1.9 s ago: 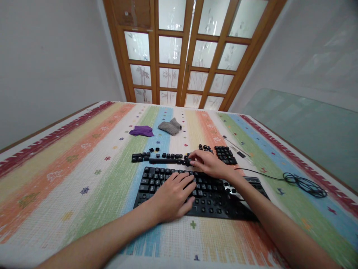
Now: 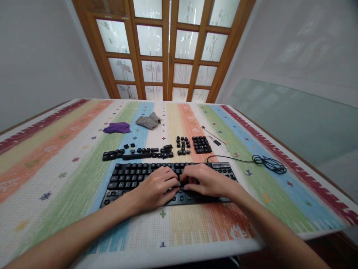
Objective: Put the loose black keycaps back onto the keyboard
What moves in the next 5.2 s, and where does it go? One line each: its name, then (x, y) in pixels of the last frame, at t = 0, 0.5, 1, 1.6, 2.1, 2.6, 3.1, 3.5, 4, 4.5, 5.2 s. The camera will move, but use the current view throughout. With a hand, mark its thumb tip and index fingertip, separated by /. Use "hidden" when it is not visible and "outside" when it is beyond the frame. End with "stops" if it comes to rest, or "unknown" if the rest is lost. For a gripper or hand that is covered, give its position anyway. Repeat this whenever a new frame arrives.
left hand: (178, 187)/(179, 190) (177, 186)/(181, 186) (176, 187)/(181, 186) (178, 187)/(181, 186) (180, 189)/(179, 189) (179, 188)/(182, 183) stops
right hand: (185, 188)/(183, 186) (191, 185)/(189, 186) (189, 185)/(186, 188) (189, 182)/(184, 185) (186, 183)/(182, 182) (186, 185)/(185, 182) (185, 186)/(185, 186) (185, 183)/(184, 184) (186, 184)/(190, 188) (188, 184)/(189, 190) (188, 185)/(186, 189)

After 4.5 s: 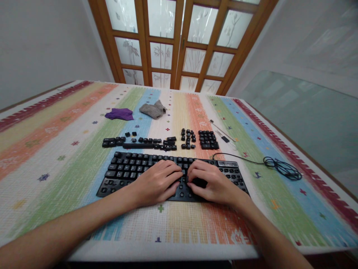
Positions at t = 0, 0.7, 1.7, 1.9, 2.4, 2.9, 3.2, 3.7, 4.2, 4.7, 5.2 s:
right hand: (191, 181)/(191, 187) (190, 182)/(188, 186) (189, 181)/(185, 183) (189, 181)/(185, 182) (189, 181)/(185, 182) (189, 181)/(185, 183) (189, 181)/(185, 183) (188, 180)/(187, 181) stops

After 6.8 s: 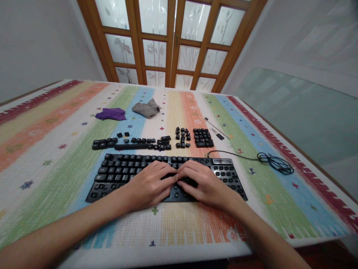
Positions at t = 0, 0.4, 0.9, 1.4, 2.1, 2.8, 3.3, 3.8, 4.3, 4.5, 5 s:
black keycap: hidden hidden hidden (182, 173) (190, 170) stops
wide black keycap: (166, 137) (166, 137) (166, 137) (166, 137) (166, 137) (166, 137) (166, 137) (166, 137) (165, 137) (165, 136) (175, 143)
right hand: (180, 181)/(178, 182) (180, 180)/(181, 181) (180, 181)/(181, 185) (183, 182)/(181, 182) (204, 152)/(201, 153) (194, 152)/(192, 152) (183, 149)/(181, 151) (173, 138)/(168, 139) (170, 138)/(168, 138) (170, 139)/(168, 139) (178, 145)/(178, 144)

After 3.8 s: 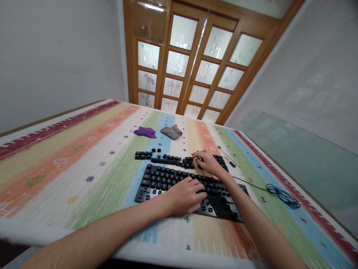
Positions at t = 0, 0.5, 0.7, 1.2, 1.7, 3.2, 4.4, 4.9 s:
wide black keycap: (189, 158) (188, 157) (188, 156) (199, 164) (213, 183) (214, 190) hidden hidden
left hand: (201, 203)/(204, 198) (200, 203)/(204, 198) (201, 203)/(204, 198) (201, 203)/(205, 198) (202, 199)/(207, 195) (200, 203)/(210, 196) (191, 187)/(194, 185) (140, 146)/(141, 146)
right hand: (196, 159)/(191, 159) (192, 159)/(190, 158) (192, 159)/(190, 159) (202, 165)/(201, 165) (218, 185)/(215, 182) (217, 198)/(222, 206) (198, 169)/(205, 183) (207, 170)/(212, 186)

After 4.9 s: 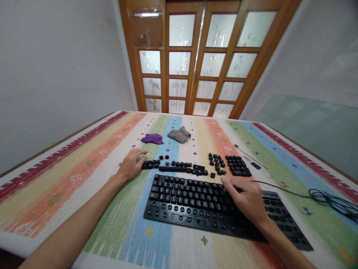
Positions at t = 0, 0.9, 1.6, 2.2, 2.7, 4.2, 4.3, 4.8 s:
long black Shift keycap: (147, 162) (143, 162) (150, 156) (154, 207) (155, 205) stops
left hand: (146, 156)/(148, 155) (147, 163)/(147, 164) (147, 157)/(147, 159) (153, 201)/(153, 208) (152, 201)/(151, 205) (152, 201)/(151, 203) (152, 201)/(151, 203) (153, 206)/(152, 202)
right hand: (222, 179)/(232, 197) (214, 186)/(222, 204) (209, 189)/(219, 207) (165, 214)/(164, 209) (161, 211)/(161, 209) (160, 208)/(161, 209) stops

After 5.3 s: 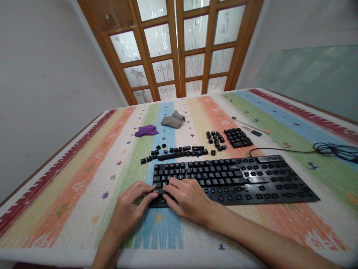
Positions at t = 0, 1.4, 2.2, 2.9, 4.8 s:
left hand: (155, 192)/(156, 191) (153, 193)/(154, 197) (153, 191)/(152, 188) (145, 146)/(144, 149) (153, 154)/(152, 147)
right hand: (165, 195)/(165, 195) (164, 195)/(165, 195) (162, 203)/(163, 202) (173, 195)/(174, 198) (177, 190)/(184, 196)

